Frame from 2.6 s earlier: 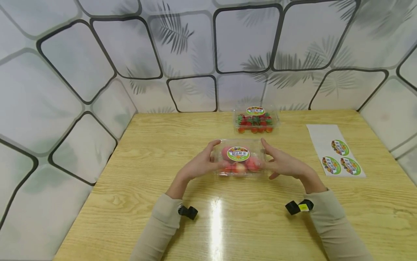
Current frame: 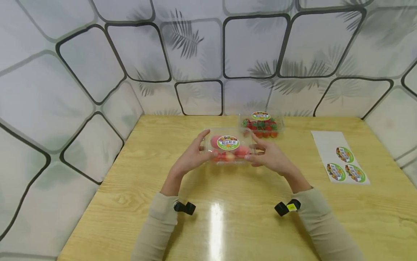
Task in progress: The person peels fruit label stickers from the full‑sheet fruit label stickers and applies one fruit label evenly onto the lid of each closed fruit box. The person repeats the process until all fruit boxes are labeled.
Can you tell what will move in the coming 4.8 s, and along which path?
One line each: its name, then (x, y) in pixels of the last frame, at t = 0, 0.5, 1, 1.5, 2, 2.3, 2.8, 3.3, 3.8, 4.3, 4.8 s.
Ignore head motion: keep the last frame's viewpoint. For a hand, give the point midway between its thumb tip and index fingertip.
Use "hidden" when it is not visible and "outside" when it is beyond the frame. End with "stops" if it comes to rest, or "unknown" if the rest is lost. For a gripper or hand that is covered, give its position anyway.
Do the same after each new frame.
clear plastic box of peaches: (229, 146) (222, 142) (214, 137) (208, 133) (203, 130) (201, 130) (200, 129) (197, 127) stops
left hand: (214, 141) (206, 137) (199, 134) (194, 133) (189, 130) (188, 131) (186, 131) stops
right hand: (247, 144) (241, 140) (235, 134) (227, 131) (221, 128) (218, 127) (217, 126) (215, 125) stops

